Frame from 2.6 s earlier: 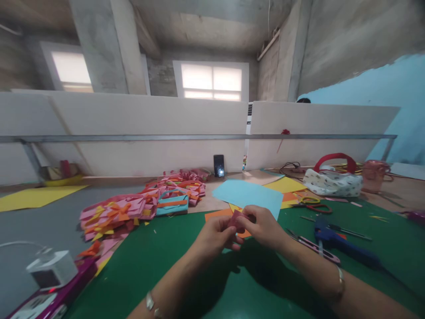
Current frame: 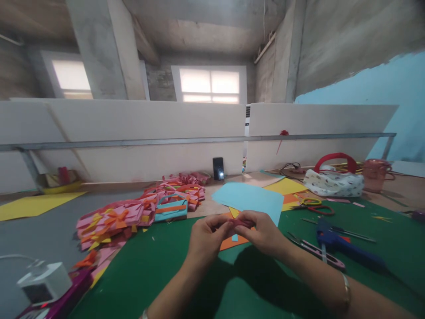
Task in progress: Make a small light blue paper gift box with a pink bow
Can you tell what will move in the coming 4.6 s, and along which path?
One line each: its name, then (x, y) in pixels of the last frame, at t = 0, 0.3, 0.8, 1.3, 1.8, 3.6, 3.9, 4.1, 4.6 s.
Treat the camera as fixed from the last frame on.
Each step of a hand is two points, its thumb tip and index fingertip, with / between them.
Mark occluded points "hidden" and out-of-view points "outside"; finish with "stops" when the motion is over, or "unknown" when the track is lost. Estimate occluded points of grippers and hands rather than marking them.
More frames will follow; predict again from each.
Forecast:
folded pink paper: (235, 223) (235, 224) (234, 224) (241, 234) (237, 227) (204, 212) (206, 212) (209, 212) (217, 218)
pink-handled thread snips: (318, 253) (318, 253) (318, 253) (318, 253) (318, 253) (318, 253) (318, 253) (302, 244) (237, 210)
blue hot glue gun: (339, 245) (339, 245) (339, 245) (339, 245) (339, 245) hidden (394, 264) (373, 248) (373, 248)
left hand: (236, 223)/(238, 224) (234, 221)/(235, 223) (232, 216)/(233, 218) (240, 236)/(239, 231) (242, 231)/(241, 234) (212, 208)/(210, 214) (216, 208)/(214, 216) (217, 209)/(215, 218) (221, 210)/(218, 223)
right hand: (236, 228)/(239, 233) (235, 229)/(241, 232) (240, 219)/(242, 220) (243, 215)/(245, 214) (240, 225)/(241, 228) (296, 238)/(297, 243) (345, 241)/(338, 247) (323, 249)/(307, 244) (231, 220)/(234, 226)

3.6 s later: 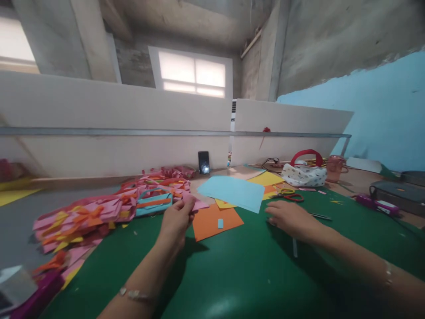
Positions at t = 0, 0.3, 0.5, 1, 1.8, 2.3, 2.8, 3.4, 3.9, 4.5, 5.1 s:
folded pink paper: (193, 203) (194, 203) (197, 203) (205, 208) (214, 233) (210, 201) (193, 199) (196, 200) stops
pink-handled thread snips: (291, 229) (291, 229) (279, 224) (226, 197) (236, 200) (239, 196) (218, 204) (218, 206) stops
blue hot glue gun: hidden (341, 227) (326, 215) stops
left hand: (200, 198)/(198, 204) (205, 198)/(202, 206) (206, 199)/(203, 208) (208, 200)/(206, 212) (224, 224)/(218, 234) (217, 204)/(216, 209) (207, 201)/(207, 206) (212, 202)/(209, 205) (211, 203)/(210, 204) (209, 204)/(210, 206) (211, 205)/(212, 207)
right hand: (274, 221)/(275, 225) (311, 220)/(306, 226) (294, 228)/(282, 226) (219, 208)/(221, 213) (224, 217)/(226, 217) (223, 210)/(229, 214) (219, 213)/(213, 213) (217, 214)/(214, 223) (217, 213)/(213, 223) (217, 214)/(214, 224) (217, 214)/(211, 221)

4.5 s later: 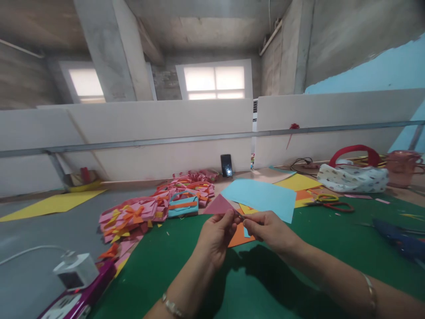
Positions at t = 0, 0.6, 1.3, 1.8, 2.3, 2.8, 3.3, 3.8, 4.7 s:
folded pink paper: (220, 206) (222, 206) (225, 208) (224, 207) (226, 208) (226, 207) (227, 208) stops
left hand: (234, 210)/(235, 212) (236, 211)/(237, 213) (241, 211)/(239, 218) (241, 212)/(239, 218) (243, 213)/(241, 220) (243, 212)/(240, 221) (243, 213)/(240, 219) (244, 215)/(242, 222) (246, 216)/(242, 224)

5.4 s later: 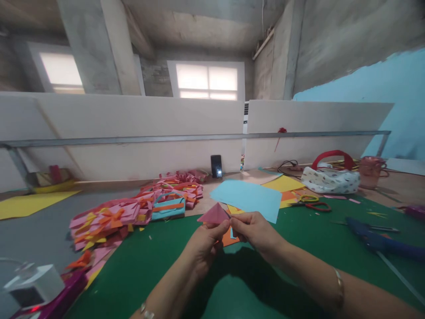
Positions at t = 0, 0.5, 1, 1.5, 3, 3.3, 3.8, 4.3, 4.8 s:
folded pink paper: (215, 214) (231, 227) (227, 229) (226, 225) (219, 222) (220, 221) (220, 223) (221, 224) (222, 226)
pink-handled thread snips: (230, 217) (249, 212) (246, 212) (250, 217) (230, 221) stops
left hand: (232, 220)/(224, 230) (244, 238)/(238, 244) (226, 212)/(228, 215) (231, 217)/(230, 217) (227, 219)/(227, 219) (228, 219)/(228, 219) (228, 219)/(228, 220) (229, 221)/(230, 221) (231, 222)/(231, 223)
right hand: (227, 219)/(232, 235) (233, 216)/(237, 217) (230, 220)/(236, 224) (231, 216)/(236, 223) (228, 220)/(237, 238) (228, 221)/(235, 237) (230, 223)/(238, 239) (230, 224)/(233, 239) (230, 224)/(236, 240)

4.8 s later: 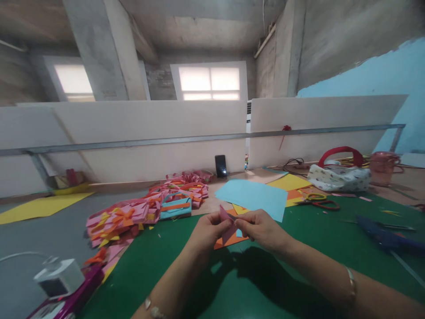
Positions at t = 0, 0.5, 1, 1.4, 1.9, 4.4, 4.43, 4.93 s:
folded pink paper: (228, 224) (230, 228) (231, 229) (231, 233) (231, 238) (230, 234) (230, 234) (250, 192)
pink-handled thread snips: (234, 219) (235, 220) hidden hidden hidden (246, 221) (246, 221) (269, 200)
left hand: (236, 220)/(236, 221) (238, 223)/(240, 222) (240, 227)/(240, 224) (241, 229)/(241, 225) (238, 231)/(237, 234) (230, 213)/(231, 214) (225, 211)/(226, 211) (242, 242)/(243, 240)
right hand: (235, 222)/(242, 238) (235, 222)/(240, 238) (232, 219)/(239, 237) (232, 219)/(233, 237) (233, 220)/(230, 239) (236, 232)/(245, 234) (236, 233)/(244, 235) (253, 193)/(259, 200)

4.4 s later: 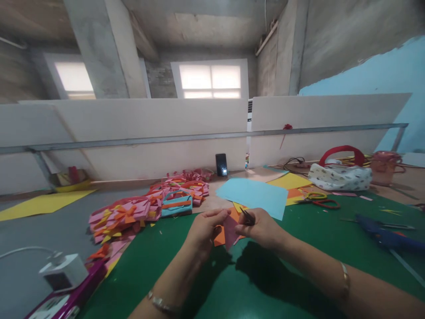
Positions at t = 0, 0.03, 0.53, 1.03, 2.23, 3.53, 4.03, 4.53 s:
folded pink paper: (230, 231) (230, 231) (250, 190) (245, 215) (232, 226) (233, 221) (235, 216) (235, 217)
pink-handled thread snips: (247, 218) (247, 218) (270, 198) (263, 215) (251, 209) (290, 214) stops
left hand: (230, 211)/(232, 212) (225, 208)/(227, 208) (242, 239)/(243, 237) unknown
right hand: (237, 230)/(245, 231) (236, 230)/(245, 232) (254, 192)/(260, 198) (247, 213)/(250, 217) (247, 214)/(255, 222) (237, 218)/(238, 216) (243, 217)/(238, 212) (249, 220)/(240, 215)

